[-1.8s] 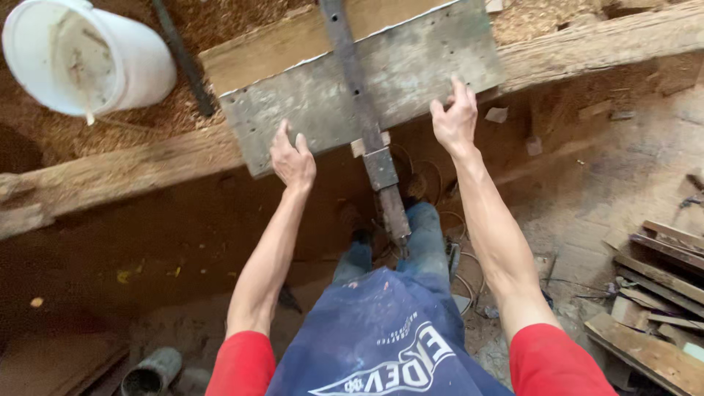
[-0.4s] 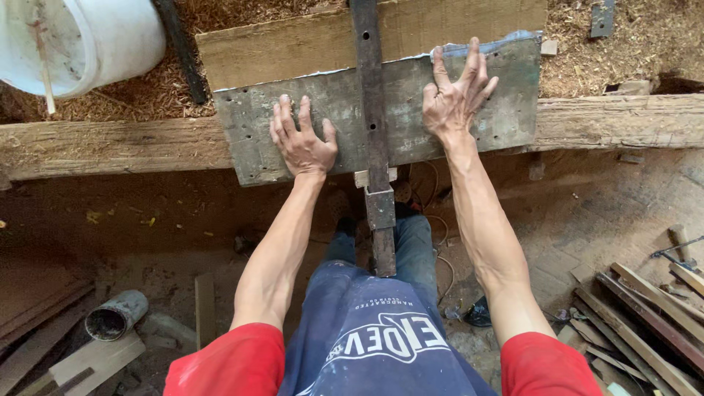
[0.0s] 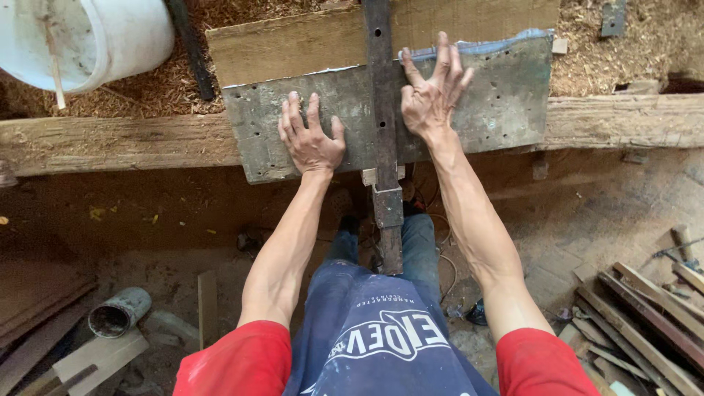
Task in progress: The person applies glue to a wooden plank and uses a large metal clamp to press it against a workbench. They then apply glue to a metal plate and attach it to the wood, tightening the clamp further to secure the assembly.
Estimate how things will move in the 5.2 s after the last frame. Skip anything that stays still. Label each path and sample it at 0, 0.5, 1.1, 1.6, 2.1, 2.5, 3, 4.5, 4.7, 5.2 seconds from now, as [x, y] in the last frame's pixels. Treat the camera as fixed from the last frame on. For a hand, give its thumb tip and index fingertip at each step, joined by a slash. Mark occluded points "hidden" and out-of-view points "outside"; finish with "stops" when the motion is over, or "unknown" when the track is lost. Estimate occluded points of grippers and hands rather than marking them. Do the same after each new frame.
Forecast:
left hand: [334, 120]/[313, 94] [335, 116]/[314, 92] [325, 122]/[305, 99] [323, 127]/[301, 107] [254, 128]/[230, 113] [246, 125]/[227, 113] stops
right hand: [416, 83]/[406, 49] [493, 87]/[506, 49] [451, 93]/[451, 61] [372, 114]/[376, 72] [341, 94]/[350, 55] [330, 94]/[336, 57] [278, 106]/[280, 66] [326, 187]/[333, 149] [325, 171]/[338, 135] [334, 189]/[345, 162]

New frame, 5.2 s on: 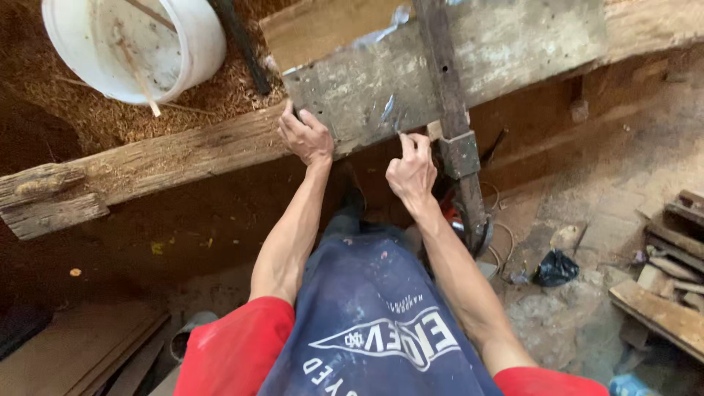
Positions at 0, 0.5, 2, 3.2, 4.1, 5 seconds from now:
small white glue bottle: hidden hidden outside [343, 97] [368, 41] [367, 44]
left hand: [304, 109]/[290, 99] [298, 103]/[281, 94] outside [356, 76]/[354, 74] outside/[306, 2] outside/[309, 5]
right hand: [400, 158]/[407, 128] [393, 150]/[406, 100] [339, 98]/[348, 84] [334, 102]/[339, 108] [368, 38]/[358, 53] [368, 40]/[357, 55]

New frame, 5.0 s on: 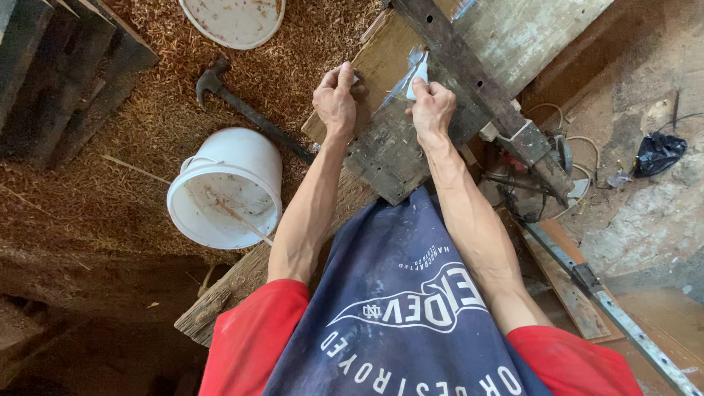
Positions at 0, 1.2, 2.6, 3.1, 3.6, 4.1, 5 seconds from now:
small white glue bottle: [418, 81] [416, 87] [433, 108] [425, 105] [396, 77] [344, 3] outside
white plastic bucket: [225, 189] [225, 189] [225, 189] [225, 189] [225, 189] [225, 189] [222, 120]
left hand: [346, 65]/[352, 69] [343, 72]/[350, 74] [420, 122]/[410, 116] [426, 120]/[418, 115] [393, 99]/[371, 82] [235, 163]/[222, 172] [150, 151]/[165, 143]
right hand: [418, 78]/[411, 95] [417, 88]/[413, 104] [467, 138]/[458, 129] [454, 129]/[449, 123] [411, 106]/[402, 98] [323, 25]/[327, 5] [268, 20]/[283, 16]

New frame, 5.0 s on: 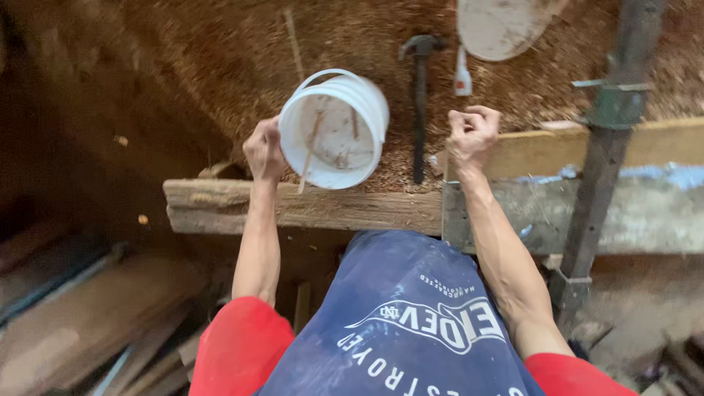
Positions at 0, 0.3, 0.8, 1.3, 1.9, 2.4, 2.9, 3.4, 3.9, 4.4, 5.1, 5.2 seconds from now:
thin wooden stick: [294, 44] [294, 44] [403, 120] [520, 203] [526, 222] [513, 237] [499, 232] [521, 212] [580, 182] [573, 185] [588, 181] [588, 182]
white plastic bucket: [333, 130] [354, 130] stops
left hand: [275, 121]/[280, 115] [304, 49]/[288, 43] outside [568, 262]/[577, 263] [551, 262]/[554, 247] [551, 251]/[541, 244] [533, 234]/[528, 231] [549, 227]/[547, 222] [496, 227]/[480, 201] [501, 228]/[486, 206] stops
right hand: [449, 113]/[459, 118] [442, 119]/[451, 125] [495, 164]/[490, 161] [579, 210]/[564, 201] [584, 230]/[580, 224] [572, 241]/[577, 238] [558, 193]/[598, 171] [562, 238]/[564, 229] [599, 205]/[606, 202] [594, 204]/[598, 199] [605, 196]/[608, 196] [606, 197]/[608, 196]

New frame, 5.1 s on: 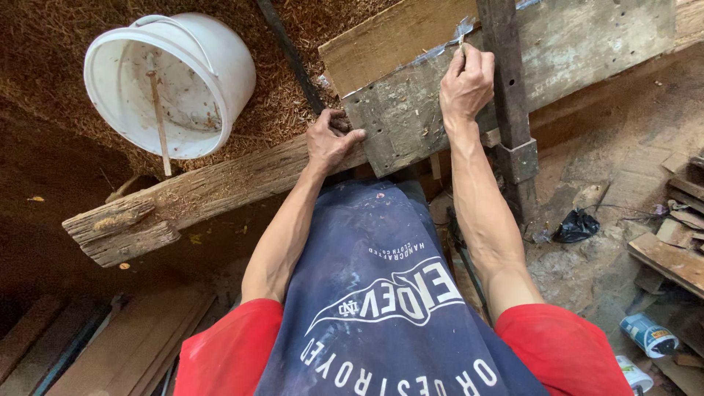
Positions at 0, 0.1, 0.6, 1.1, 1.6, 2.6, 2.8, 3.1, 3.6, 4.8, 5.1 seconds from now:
thin wooden stick: [461, 42] [461, 44] [449, 52] [428, 62] [367, 92] [541, 24] outside outside [541, 13] outside [537, 8]
left hand: [366, 133]/[342, 116] [366, 133]/[342, 116] [367, 134]/[343, 117] [364, 135]/[343, 117] [363, 138]/[338, 115] [387, 138]/[376, 118] [392, 135]/[380, 114] [395, 134]/[384, 113] [398, 136]/[387, 115] stops
right hand: [459, 50]/[465, 48] [462, 50]/[465, 49] [452, 56]/[449, 59] [434, 65]/[432, 65] [377, 102]/[373, 96] [540, 32]/[545, 28] outside outside [564, 7]/[552, 13] outside [556, 4]/[548, 9]

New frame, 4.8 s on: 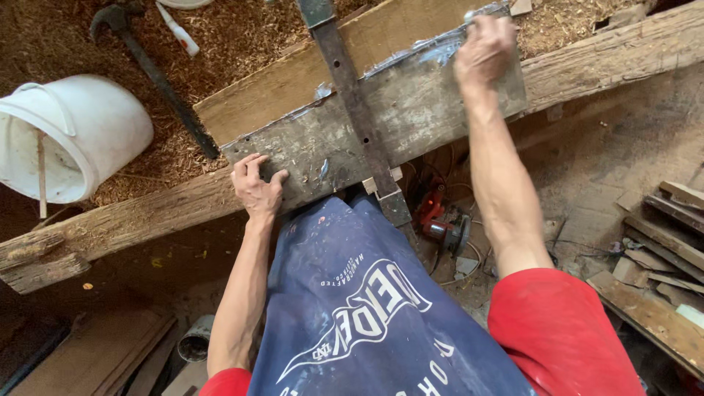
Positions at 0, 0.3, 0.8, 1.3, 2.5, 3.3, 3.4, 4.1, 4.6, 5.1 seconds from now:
thin wooden stick: [470, 20] [387, 63] [376, 68] [331, 102] [235, 155] [241, 154] [246, 151] [305, 110] [287, 115] [253, 127]
left hand: [284, 176]/[265, 160] [286, 174]/[266, 158] [284, 176]/[266, 161] [284, 177]/[269, 166] [244, 207]/[229, 192] [240, 208]/[227, 192] [240, 208]/[227, 192] [242, 213]/[228, 192] stops
right hand: [474, 25]/[473, 25] [400, 60]/[399, 63] [388, 68]/[384, 69] [340, 107]/[341, 103] [238, 159]/[243, 158] [252, 156]/[244, 151] [252, 158]/[246, 154] [301, 118]/[301, 110] [285, 127]/[283, 124] [265, 134]/[261, 128]

